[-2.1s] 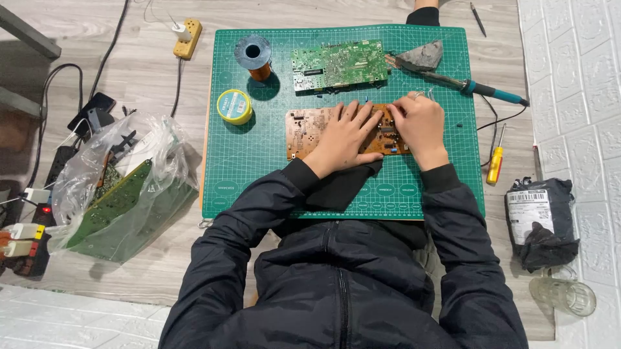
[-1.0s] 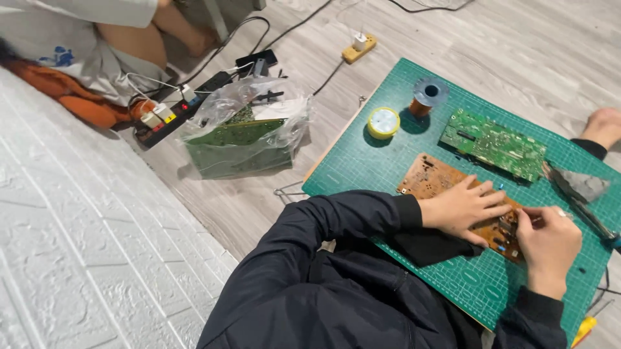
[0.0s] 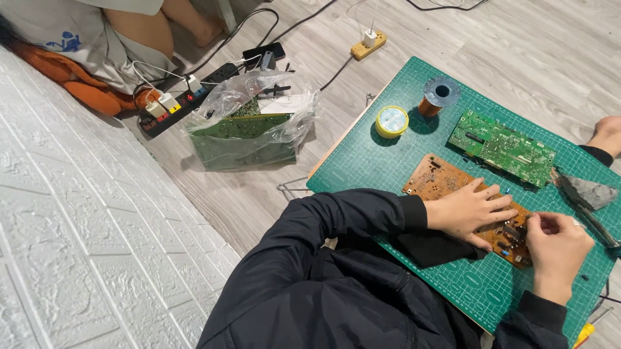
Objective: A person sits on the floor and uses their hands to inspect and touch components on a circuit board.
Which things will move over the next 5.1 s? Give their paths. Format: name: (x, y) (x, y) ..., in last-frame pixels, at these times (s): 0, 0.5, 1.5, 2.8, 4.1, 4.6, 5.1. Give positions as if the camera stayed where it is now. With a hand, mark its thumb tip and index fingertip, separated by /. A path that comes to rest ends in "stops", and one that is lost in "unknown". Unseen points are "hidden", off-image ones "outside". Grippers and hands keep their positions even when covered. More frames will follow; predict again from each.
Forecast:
right hand: (539, 216)/(544, 217) (541, 219)/(538, 216) (536, 222)/(540, 220) (536, 215)/(536, 211) (527, 215)/(528, 211) (529, 211)/(536, 209) (530, 217)/(535, 213)

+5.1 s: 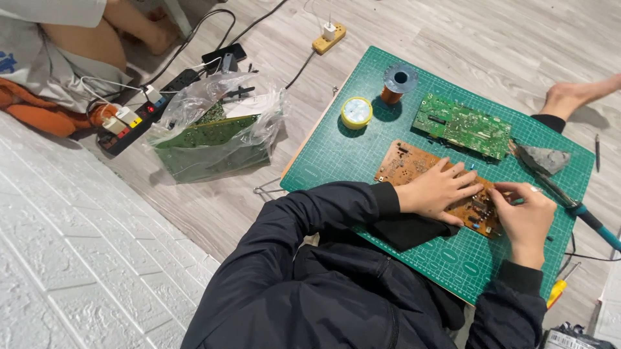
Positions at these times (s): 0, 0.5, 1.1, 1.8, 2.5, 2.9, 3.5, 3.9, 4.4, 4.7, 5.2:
right hand: (495, 191)/(499, 186) (503, 189)/(510, 188) (505, 190)/(506, 187) (503, 194)/(496, 189) (504, 189)/(500, 185) (500, 189)/(497, 185) (504, 195)/(502, 186) (507, 193)/(503, 183) (504, 192)/(497, 186) (503, 192)/(498, 187) (506, 203)/(503, 196)

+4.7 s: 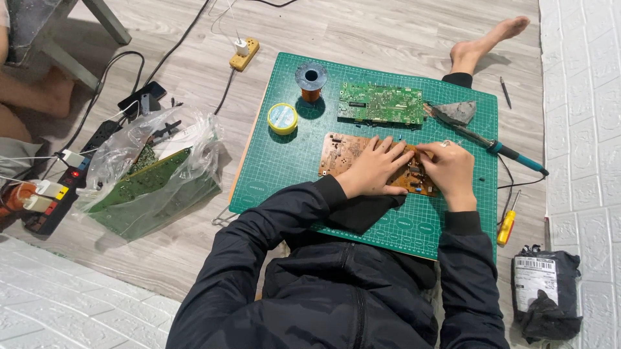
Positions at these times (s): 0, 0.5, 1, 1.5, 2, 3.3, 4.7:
right hand: (422, 151)/(416, 148) (428, 160)/(423, 155) (422, 154)/(418, 148) (425, 150)/(425, 146) (425, 158)/(423, 150) (422, 147)/(423, 137) (421, 150)/(421, 144)

